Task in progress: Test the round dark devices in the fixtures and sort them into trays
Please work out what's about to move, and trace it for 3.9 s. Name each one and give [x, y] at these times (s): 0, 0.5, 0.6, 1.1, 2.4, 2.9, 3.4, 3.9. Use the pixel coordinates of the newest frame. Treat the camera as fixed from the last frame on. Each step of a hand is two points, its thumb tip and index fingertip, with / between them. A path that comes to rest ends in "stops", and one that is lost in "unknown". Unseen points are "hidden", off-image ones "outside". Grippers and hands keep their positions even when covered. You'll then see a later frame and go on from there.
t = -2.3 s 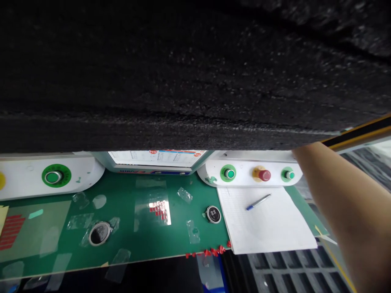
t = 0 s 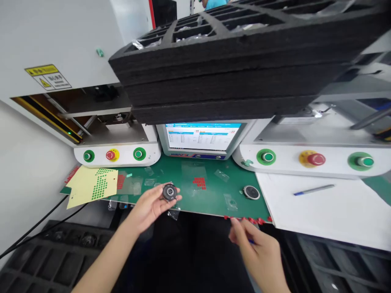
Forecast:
round dark device with silver rim: [170, 192] [208, 247] [212, 255] [217, 278] outside [209, 282] [172, 232] [158, 224]
left hand: [167, 187]/[173, 186] [219, 254]/[219, 246] [221, 263]/[228, 252] [219, 281]/[241, 267] outside/[227, 284] [215, 288]/[224, 271] [169, 239]/[174, 224] [155, 223]/[155, 224]
right hand: [231, 219]/[234, 240] [234, 252]/[262, 275] [238, 258]/[273, 288] [243, 282]/outside outside [234, 289]/outside [214, 290]/outside [169, 214]/[170, 225]

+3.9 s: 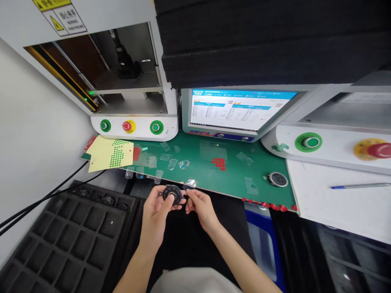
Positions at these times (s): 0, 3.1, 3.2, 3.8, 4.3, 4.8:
round dark device with silver rim: [278, 179] [278, 179] [282, 171] [255, 181] [219, 212] [220, 226]
left hand: [174, 192]/[173, 193] [389, 215]/[371, 218] [317, 193]/[325, 196] [296, 177]/[284, 180] [238, 217]/[238, 211] [226, 231]/[237, 225]

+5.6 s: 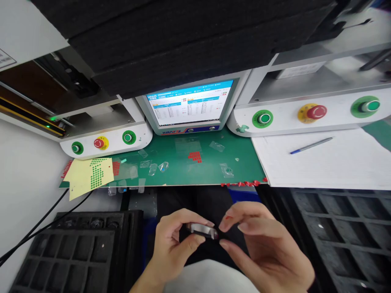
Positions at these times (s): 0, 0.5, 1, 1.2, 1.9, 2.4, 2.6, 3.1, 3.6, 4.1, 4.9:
round dark device with silver rim: [203, 230] [202, 230] [203, 235] [200, 234] [170, 202] [182, 202] [182, 203] [185, 207] [183, 208] [186, 207] [191, 208]
left hand: [206, 236]/[210, 227] [205, 235]/[208, 225] [206, 241]/[210, 230] [203, 240]/[207, 228] [173, 205]/[171, 198] [184, 203]/[184, 197] [185, 204]/[184, 199] [187, 206]/[185, 203] [185, 204]/[184, 205] [189, 203]/[191, 205] [193, 204]/[195, 205]
right hand: [225, 238]/[237, 232] [223, 233]/[230, 234] [226, 240]/[238, 243] [225, 236]/[241, 249] [230, 204]/[236, 207] [225, 164]/[225, 163] [224, 162]/[224, 164] [230, 165]/[228, 167] [227, 166]/[227, 170] [234, 162]/[234, 166] [230, 165]/[231, 170]

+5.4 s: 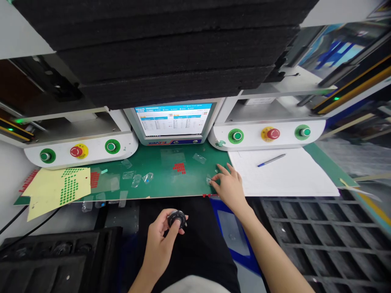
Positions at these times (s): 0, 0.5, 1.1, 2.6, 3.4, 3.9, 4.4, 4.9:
left hand: [180, 216]/[182, 217] [178, 218]/[180, 219] [182, 219]/[184, 220] [178, 220]/[181, 220] [179, 217]/[181, 218] [178, 220]/[181, 220] [179, 217]/[178, 219] [173, 213]/[187, 211]
right hand: [211, 180]/[211, 183] [213, 178]/[210, 184] [212, 176]/[211, 181] [209, 181]/[207, 189] [211, 182]/[211, 187] [211, 180]/[211, 187] [214, 180]/[212, 185] [190, 226]/[184, 222]

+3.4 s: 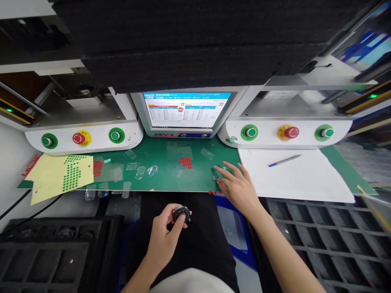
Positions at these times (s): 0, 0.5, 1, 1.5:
round dark device with silver rim: [181, 214] [180, 218] [179, 217] [187, 220]
clear protective film piece: [216, 173] [216, 173] [219, 180] hidden
left hand: [185, 213]/[187, 214] [184, 216]/[186, 216] [185, 214]/[183, 215] [182, 210]/[194, 208]
right hand: [219, 178]/[217, 184] [219, 177]/[217, 184] [224, 177]/[220, 181] [200, 225]/[193, 220]

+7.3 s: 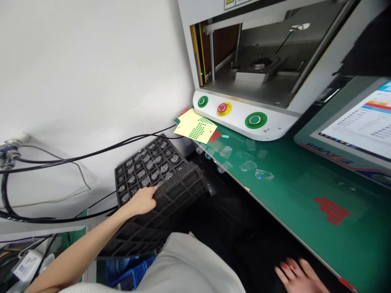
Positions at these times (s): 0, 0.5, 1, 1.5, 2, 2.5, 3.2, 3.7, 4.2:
round black device: hidden hidden [179, 167] [197, 176] [276, 265] [276, 245] [276, 272] [278, 279] [288, 272]
left hand: [152, 203]/[163, 196] [182, 223]/[181, 217] [181, 170]/[187, 168] [201, 179]/[198, 179] [274, 274]/[314, 281] [270, 266]/[297, 234] outside/[303, 261] outside/[303, 267] [272, 289]/[317, 264]

